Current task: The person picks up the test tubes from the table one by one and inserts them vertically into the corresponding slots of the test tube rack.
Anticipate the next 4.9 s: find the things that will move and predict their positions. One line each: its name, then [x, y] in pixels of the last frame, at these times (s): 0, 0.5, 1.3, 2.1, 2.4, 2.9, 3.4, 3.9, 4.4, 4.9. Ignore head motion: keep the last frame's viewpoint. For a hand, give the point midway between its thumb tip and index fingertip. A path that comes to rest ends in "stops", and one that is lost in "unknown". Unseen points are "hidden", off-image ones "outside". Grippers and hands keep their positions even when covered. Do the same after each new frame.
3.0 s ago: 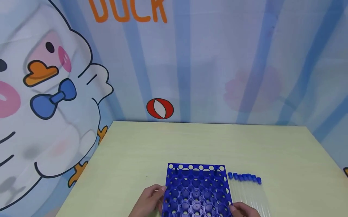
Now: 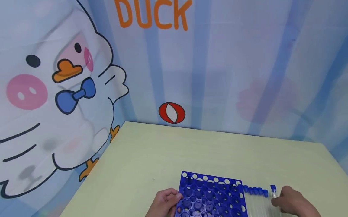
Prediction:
clear test tube with blue cap: hidden [267, 182] [189, 163] [186, 168] [185, 168] [185, 168] [184, 171] stops
clear test tube with blue cap: [269, 206] [269, 206] [269, 206] [269, 206] [269, 206] [269, 206] [269, 206] [269, 206] outside outside

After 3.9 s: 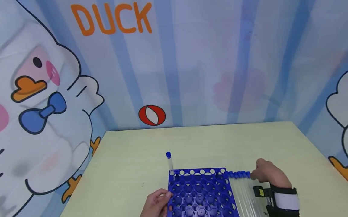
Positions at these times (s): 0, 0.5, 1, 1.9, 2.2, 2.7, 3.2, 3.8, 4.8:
clear test tube with blue cap: [258, 193] [254, 190] [257, 182] [200, 159] [186, 158] [181, 160] [181, 163] stops
right hand: [248, 171] [249, 174] [249, 170] [197, 147] [184, 149] [178, 152] [178, 156] [186, 155] [247, 172]

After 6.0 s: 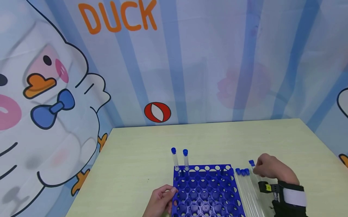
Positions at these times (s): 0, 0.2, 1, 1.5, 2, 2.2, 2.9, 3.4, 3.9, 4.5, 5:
clear test tube with blue cap: [257, 181] [255, 170] [199, 155] [197, 158] stops
right hand: [250, 167] [245, 156] [198, 147] [194, 150] [193, 152] [194, 152] [194, 153] [193, 156] [200, 159] [237, 163] [244, 166]

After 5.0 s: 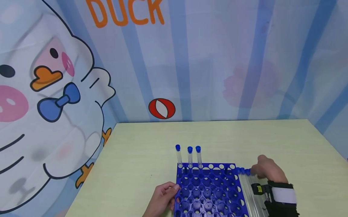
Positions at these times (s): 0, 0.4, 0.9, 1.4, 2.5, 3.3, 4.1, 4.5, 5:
clear test tube with blue cap: [257, 190] [257, 189] [259, 183] [261, 166] [219, 151] [211, 156] stops
right hand: [249, 167] [251, 170] [251, 166] [254, 155] [216, 141] [208, 147] [209, 149] [216, 148] [240, 161]

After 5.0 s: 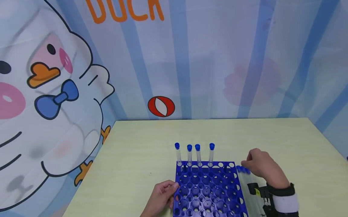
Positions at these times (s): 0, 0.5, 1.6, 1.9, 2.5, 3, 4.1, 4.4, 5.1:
clear test tube with blue cap: [253, 189] [253, 189] [252, 176] [253, 171] [244, 156] [232, 149] [222, 155] stops
right hand: [239, 160] [245, 166] [244, 166] [246, 160] [240, 148] [230, 139] [219, 149] [218, 150] [229, 151]

